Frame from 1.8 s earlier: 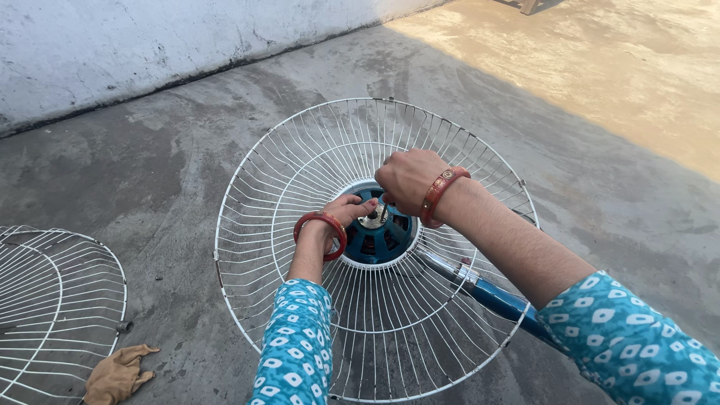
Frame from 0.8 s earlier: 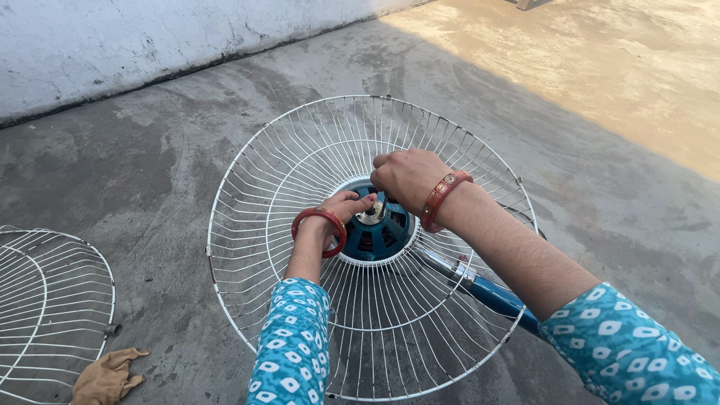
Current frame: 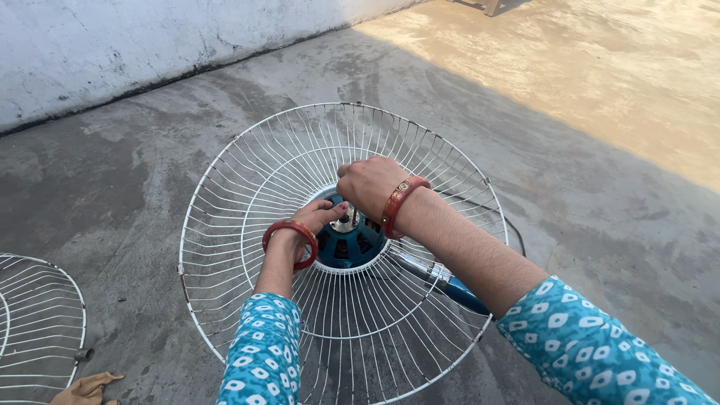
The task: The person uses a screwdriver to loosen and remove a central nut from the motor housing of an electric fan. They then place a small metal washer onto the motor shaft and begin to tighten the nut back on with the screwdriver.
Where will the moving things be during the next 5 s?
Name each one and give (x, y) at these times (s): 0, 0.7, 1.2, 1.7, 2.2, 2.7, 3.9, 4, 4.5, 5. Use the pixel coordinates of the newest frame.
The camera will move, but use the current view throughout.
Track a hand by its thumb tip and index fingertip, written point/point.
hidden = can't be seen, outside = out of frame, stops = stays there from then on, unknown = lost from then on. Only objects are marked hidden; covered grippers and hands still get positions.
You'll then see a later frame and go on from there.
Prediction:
black-handled screwdriver: (354, 216) (360, 205) (361, 206) (359, 205) (355, 207) (358, 204) (357, 205) (355, 207) (356, 203) (358, 200)
left hand: (348, 207)/(326, 207) (350, 203)/(330, 205) (351, 202)/(329, 205) (350, 200)/(329, 204) (350, 200)/(329, 204) (350, 197)/(334, 204) (348, 197)/(333, 205) (349, 197)/(332, 204) (341, 198)/(329, 201) (362, 223)/(335, 204)
right hand: (359, 203)/(355, 199) (364, 196)/(362, 192) (367, 196)/(366, 191) (364, 195)/(362, 192) (364, 199)/(363, 196) (364, 194)/(365, 194) (364, 195)/(359, 192) (361, 196)/(359, 193) (369, 201)/(363, 191) (364, 197)/(374, 193)

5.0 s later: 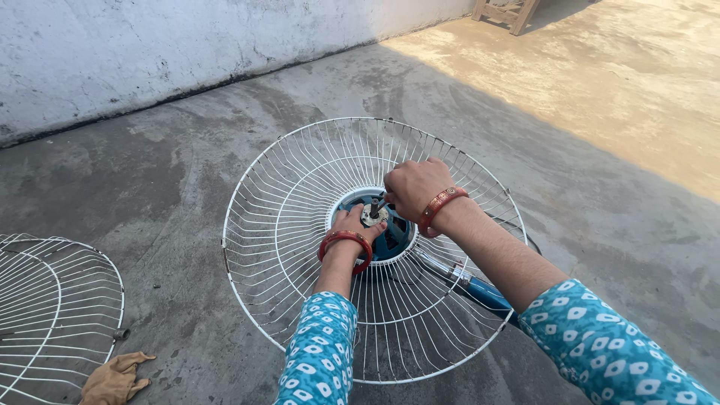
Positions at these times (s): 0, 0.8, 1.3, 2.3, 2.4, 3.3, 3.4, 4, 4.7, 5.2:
black-handled screwdriver: (384, 201) (393, 198) (395, 202) (393, 201) (392, 203) (386, 209) (385, 211) (385, 215) (397, 209) (379, 202)
left hand: (383, 224)/(358, 205) (377, 226)/(360, 210) (376, 226)/(359, 208) (377, 228)/(361, 210) (378, 228)/(362, 211) (377, 228)/(362, 209) (377, 230)/(361, 207) (379, 232)/(362, 209) (378, 233)/(362, 205) (368, 236)/(350, 217)

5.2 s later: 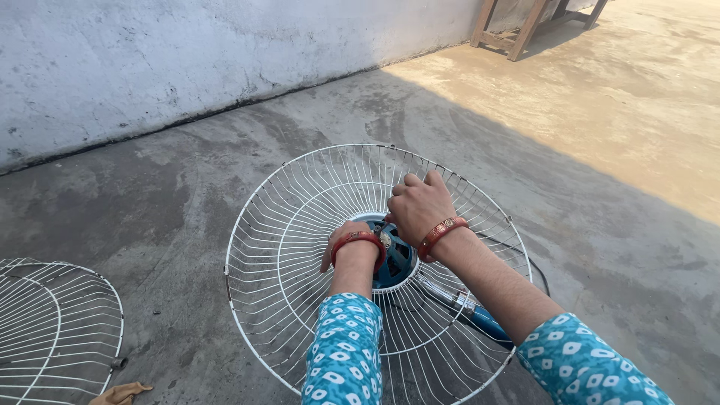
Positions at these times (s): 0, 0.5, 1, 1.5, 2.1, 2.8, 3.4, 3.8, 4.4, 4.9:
black-handled screwdriver: (387, 222) (284, 204) (184, 273) (203, 294) (210, 303) (199, 301) (178, 272) (176, 224) (238, 183) (253, 178)
left hand: (376, 255)/(358, 236) (282, 242)/(278, 226) (187, 272)/(193, 263) (172, 297)/(160, 267) (173, 315)/(176, 317) (173, 317)/(177, 313) (167, 281)/(173, 283) (173, 246)/(172, 243) (232, 206)/(231, 192) (248, 209)/(252, 194)
right hand: (389, 222)/(402, 216) (276, 214)/(284, 203) (200, 290)/(195, 282) (205, 333)/(214, 314) (211, 341)/(219, 322) (200, 335)/(209, 317) (185, 299)/(186, 289) (184, 262)/(190, 243) (246, 222)/(255, 195) (256, 222)/(268, 180)

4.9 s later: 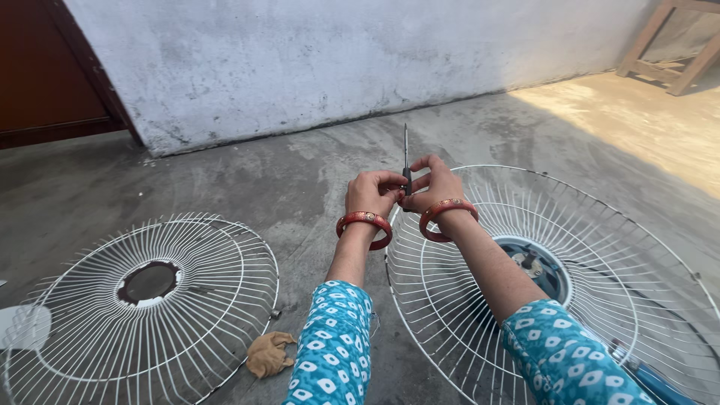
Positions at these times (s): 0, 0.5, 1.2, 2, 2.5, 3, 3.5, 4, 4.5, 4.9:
black-handled screwdriver: (406, 168) (276, 234) (160, 361) (269, 306) (273, 304) (257, 264) (362, 216) (430, 213) (454, 205) (510, 196)
cylindrical metal collar nut: (276, 315) (276, 315) (276, 315) hidden hidden (247, 267) (348, 208) (407, 205) (439, 204) (464, 203)
small metal screw: hidden (240, 260) outside (204, 333) (219, 331) (226, 273) (330, 216) (402, 213) hidden hidden
left hand: (398, 192)/(403, 180) (243, 267)/(240, 257) outside (207, 334)/(205, 326) (218, 335)/(218, 326) (232, 275)/(228, 270) (335, 219)/(330, 209) (402, 218)/(402, 205) (428, 213)/(429, 204) (484, 208)/(482, 200)
right hand: (402, 204)/(417, 171) (281, 267)/(281, 241) outside/(182, 382) (269, 327)/(275, 311) (277, 321)/(279, 309) (241, 270)/(242, 267) (342, 224)/(335, 208) (409, 219)/(401, 204) (431, 210)/(427, 208) (492, 204)/(485, 206)

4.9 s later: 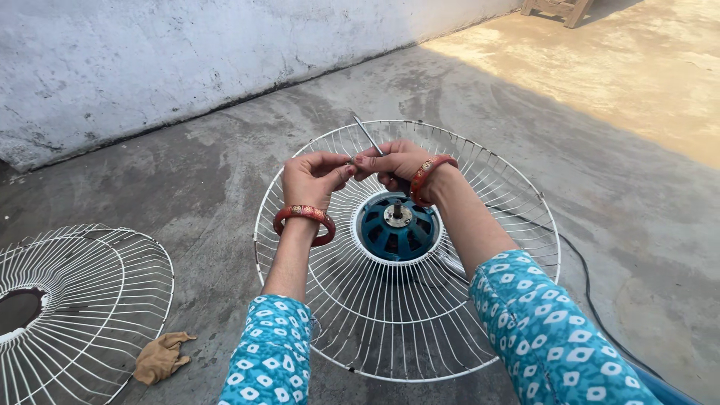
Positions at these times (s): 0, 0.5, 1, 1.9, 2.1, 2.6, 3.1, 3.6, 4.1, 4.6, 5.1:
black-handled screwdriver: (378, 150) (402, 146) (413, 149) (412, 153) (411, 155) (421, 163) (414, 188) (421, 193) stops
cylindrical metal collar nut: (352, 164) (373, 157) (392, 151) (389, 157) (388, 159) (401, 171) (401, 194) (401, 204) stops
small metal screw: hidden hidden hidden (383, 160) (384, 166) hidden hidden hidden hidden hidden (398, 211)
left hand: (352, 166)/(349, 159) (377, 145)/(380, 140) (384, 153)/(390, 147) (380, 160)/(384, 150) (380, 160)/(385, 153) (393, 176)/(396, 175) (393, 201)/(396, 198) (387, 209)/(389, 204) (391, 213)/(391, 208) (391, 212)/(391, 207) (396, 213)/(394, 207)
right hand: (360, 161)/(358, 164) (385, 146)/(380, 148) (394, 159)/(388, 154) (395, 171)/(387, 154) (396, 169)/(393, 158) (408, 185)/(406, 172) (407, 208)/(405, 193) (414, 208)/(413, 200) (404, 213)/(408, 201) (404, 209)/(400, 197) (408, 209)/(405, 197)

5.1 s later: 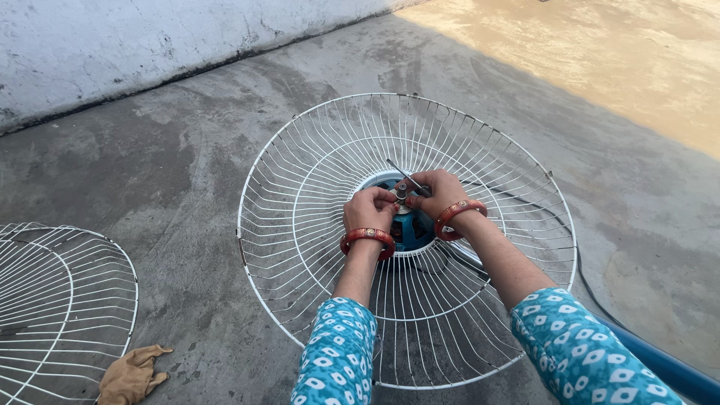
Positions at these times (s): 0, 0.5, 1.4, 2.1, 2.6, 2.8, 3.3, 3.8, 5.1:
black-handled screwdriver: (416, 185) (414, 185) (414, 187) (424, 184) (436, 183) (437, 185) (445, 203) (419, 228) (408, 230)
left hand: (395, 206)/(393, 199) (401, 205)/(398, 202) (394, 205)/(393, 204) (399, 205)/(393, 201) (402, 206)/(393, 199) (402, 206)/(393, 199) (410, 207)/(393, 195) (406, 230)/(409, 234) (402, 231)/(404, 234)
right hand: (408, 201)/(402, 188) (409, 202)/(402, 187) (411, 201)/(405, 187) (408, 196)/(404, 178) (423, 187)/(420, 182) (424, 184)/(423, 189) (450, 192)/(434, 195) (419, 233)/(411, 230) (413, 231)/(406, 227)

